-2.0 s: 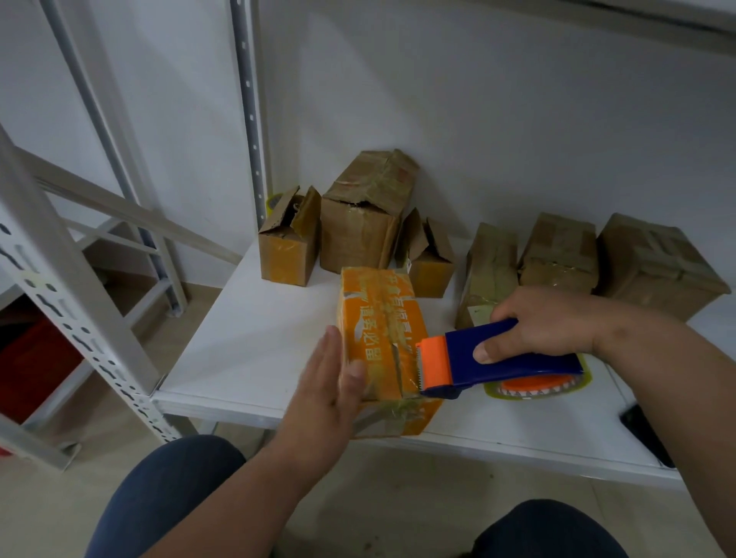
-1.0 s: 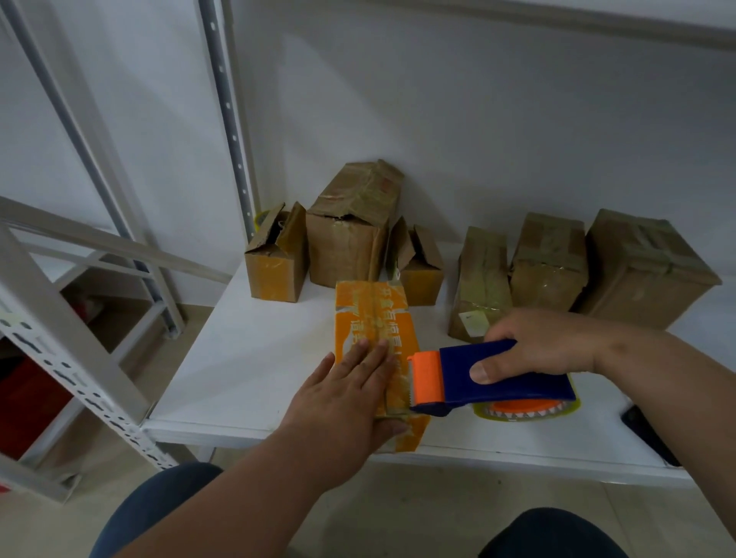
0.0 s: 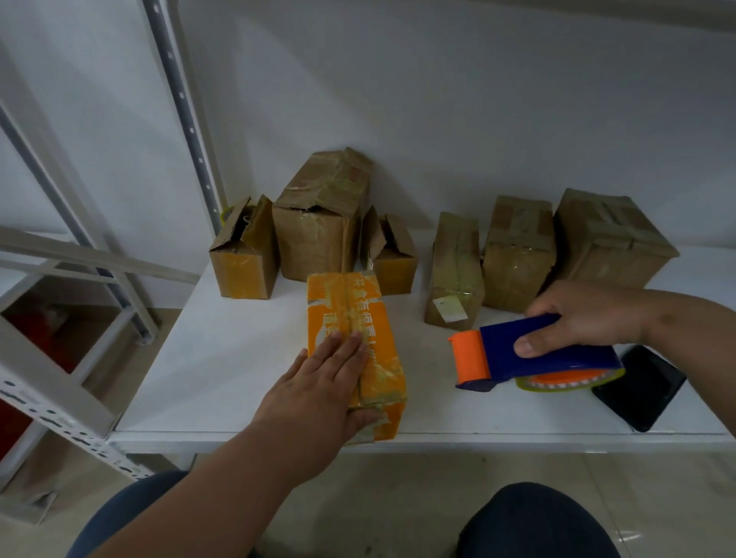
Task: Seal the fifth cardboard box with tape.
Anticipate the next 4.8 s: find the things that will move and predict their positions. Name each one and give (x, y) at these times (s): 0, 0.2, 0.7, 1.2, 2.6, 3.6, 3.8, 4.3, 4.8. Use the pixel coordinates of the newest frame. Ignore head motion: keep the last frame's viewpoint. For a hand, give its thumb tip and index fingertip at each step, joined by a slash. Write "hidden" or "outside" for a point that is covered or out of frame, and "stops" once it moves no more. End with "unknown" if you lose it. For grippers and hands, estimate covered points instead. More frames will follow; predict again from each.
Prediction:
blue and orange tape dispenser: (535, 354) (520, 362) (468, 368) (478, 381) (505, 401) (475, 408) (472, 408) (475, 416) (453, 424)
left hand: (384, 412)/(368, 330) (386, 410)/(371, 333) (398, 417)/(399, 348) (396, 411)/(413, 347) (377, 429)/(403, 398) (353, 363)/(314, 346) (337, 358)/(337, 354) (295, 362)/(330, 370) (319, 369)/(322, 373)
right hand: (505, 349)/(527, 351) (485, 356)/(509, 356) (432, 366)/(455, 360) (442, 366)/(457, 370) (475, 371)/(502, 386) (450, 384)/(482, 400) (446, 383)/(482, 397) (447, 391)/(481, 404) (440, 401)/(476, 425)

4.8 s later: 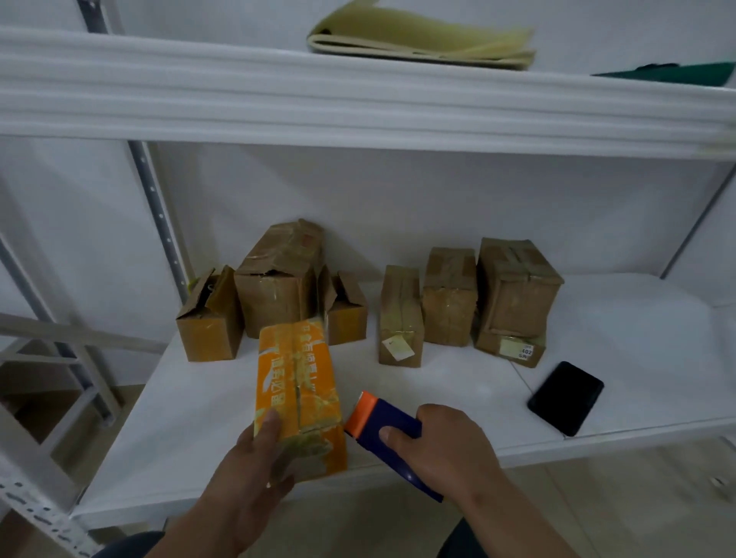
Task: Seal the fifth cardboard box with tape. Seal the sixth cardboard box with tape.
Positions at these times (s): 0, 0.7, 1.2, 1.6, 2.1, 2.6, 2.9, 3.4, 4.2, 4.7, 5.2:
blue and orange tape dispenser: (393, 441) (446, 388) (515, 309) (521, 292) (444, 331) (402, 311) (407, 309) (389, 310) (388, 349) (369, 363) (378, 373)
orange printed box: (299, 397) (342, 334) (417, 252) (467, 246) (342, 313) stops
small brown cardboard box: (344, 307) (344, 307) (344, 307) (344, 307) (344, 307) (344, 307) (344, 307) (343, 307) (310, 354) (290, 404) (293, 401)
left hand: (277, 409)/(282, 416) (312, 350)/(317, 354) (402, 243)/(400, 260) (460, 246)/(453, 244) (360, 313)/(360, 301) (306, 321)/(305, 309) (322, 320)/(329, 309) (337, 318)/(339, 297) (290, 357)/(282, 337) (257, 400)/(242, 411) (309, 425)/(266, 378)
right hand: (380, 421)/(413, 439) (448, 372)/(463, 404) (517, 298)/(520, 330) (523, 288)/(531, 315) (444, 335)/(464, 343) (403, 311)/(419, 329) (406, 307)/(422, 326) (388, 306)/(404, 320) (388, 344)/(408, 364) (367, 355)/(388, 365) (374, 364)/(395, 370)

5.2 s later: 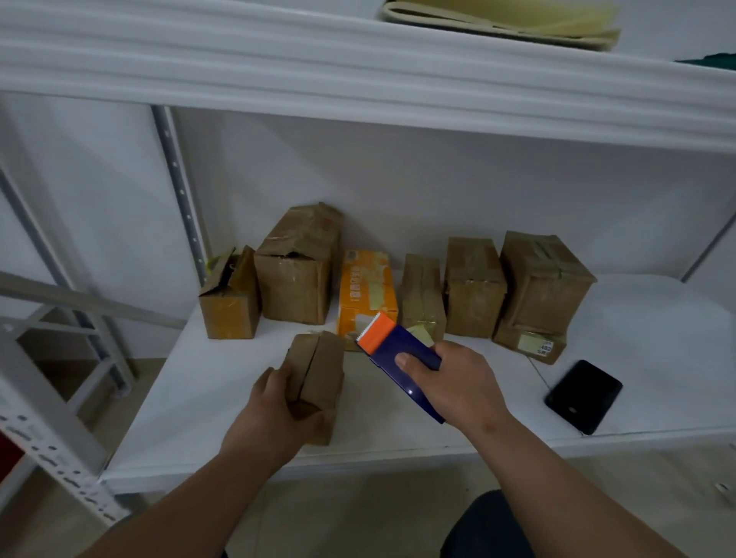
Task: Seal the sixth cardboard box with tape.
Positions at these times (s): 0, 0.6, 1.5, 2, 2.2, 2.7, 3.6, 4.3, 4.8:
blue and orange tape dispenser: (404, 361) (410, 380) (390, 394) (390, 390) (390, 382) (371, 389) (356, 398) (396, 363) (384, 348)
small brown cardboard box: (314, 384) (328, 419) (330, 416) (328, 416) stops
left hand: (331, 408)/(288, 359) (309, 442)/(306, 376) (310, 397)/(310, 365) (299, 399)/(309, 368) (302, 375)/(311, 360) (312, 359)/(330, 363) (283, 372)/(295, 376) (206, 365)/(215, 359) (209, 385)/(213, 382)
right hand: (400, 352)/(420, 360) (405, 370)/(432, 386) (386, 393)/(403, 394) (385, 392)/(396, 382) (389, 386)/(396, 373) (377, 390)/(377, 377) (351, 397)/(361, 393) (376, 350)/(394, 356) (352, 337)/(373, 339)

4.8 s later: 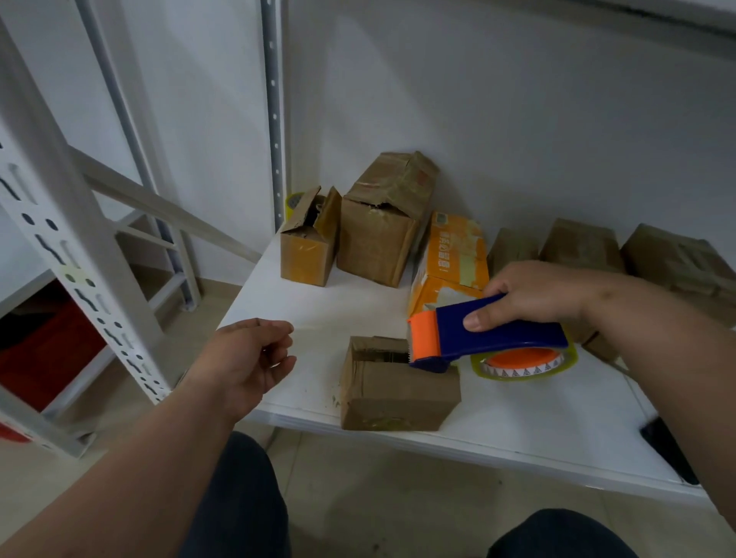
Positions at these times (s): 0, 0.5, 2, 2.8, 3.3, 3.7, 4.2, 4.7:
blue and orange tape dispenser: (491, 337) (478, 349) (475, 352) (478, 356) (487, 358) (573, 357) (525, 368) (499, 383)
small brown cardboard box: (398, 385) (398, 385) (398, 385) (402, 390) (396, 388) (399, 384) (402, 384) (369, 382)
left hand: (290, 331)/(294, 329) (289, 352)/(294, 350) (344, 389)/(314, 388) (422, 415)/(396, 313) (418, 406)/(401, 323) (420, 405)/(397, 320) (424, 411)/(405, 322) (428, 427)/(431, 333)
right hand: (457, 317)/(475, 323) (436, 339)/(460, 335) (440, 346)/(463, 338) (438, 347)/(465, 337) (461, 347)/(475, 348) (539, 342)/(559, 348) (487, 360)/(514, 357) (459, 371)/(485, 369)

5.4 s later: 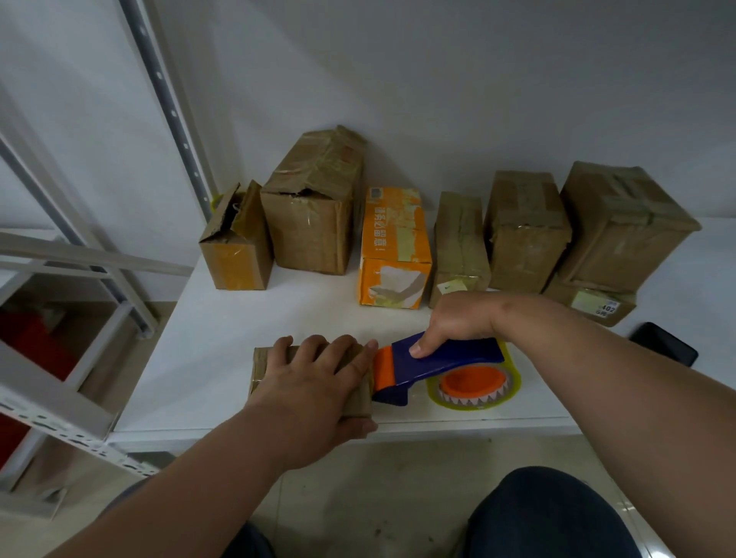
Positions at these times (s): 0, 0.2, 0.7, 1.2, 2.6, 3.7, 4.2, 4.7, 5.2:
blue and orange tape dispenser: (446, 367) (448, 380) (461, 373) (474, 380) (442, 437) (450, 396) (449, 328) (433, 317) (418, 334)
small brown cardboard box: (311, 389) (311, 389) (310, 387) (303, 368) (298, 372) stops
left hand: (377, 418)/(379, 334) (378, 419)/(380, 334) (373, 425)/(382, 361) (365, 402)/(358, 332) (358, 402)/(379, 394) (242, 368)/(253, 369) (248, 378)/(254, 379) (256, 385)/(262, 387) (273, 393)/(284, 400)
right hand: (405, 351)/(428, 348) (415, 358)/(431, 367) (436, 344)/(453, 356) (450, 353)/(468, 367) (460, 448)/(435, 423) (451, 409)/(447, 383) (417, 321)/(437, 320) (399, 314)/(421, 308) (384, 334)/(408, 324)

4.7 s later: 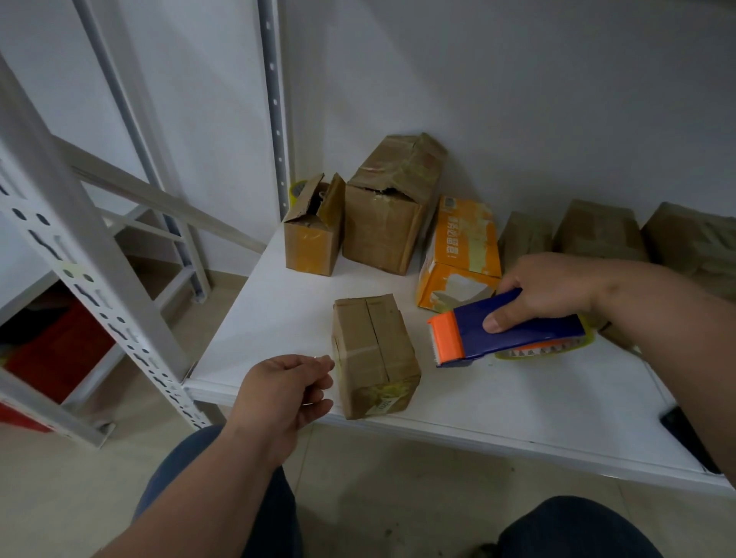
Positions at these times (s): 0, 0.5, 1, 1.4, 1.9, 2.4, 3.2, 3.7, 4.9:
blue and orange tape dispenser: (509, 330) (488, 344) (492, 357) (492, 378) (503, 390) (497, 387) (491, 405) (546, 392) (518, 398)
small brown cardboard box: (375, 356) (375, 356) (374, 357) (389, 359) (390, 358) (389, 359) (390, 355) (403, 371) (391, 350)
left hand: (329, 361)/(332, 365) (340, 372)/(348, 381) (337, 379)/(333, 341) (416, 372)/(371, 307) (415, 378)/(369, 307) (413, 378)/(369, 307) (433, 391)/(371, 310) (384, 407)/(406, 326) (439, 332)/(431, 334)
right hand: (476, 321)/(496, 320) (454, 338)/(477, 333) (460, 348)/(481, 344) (464, 366)/(485, 367) (487, 372)/(493, 380) (471, 364)/(487, 375) (460, 376)/(473, 388) (525, 363)/(541, 382) (539, 399)/(512, 390)

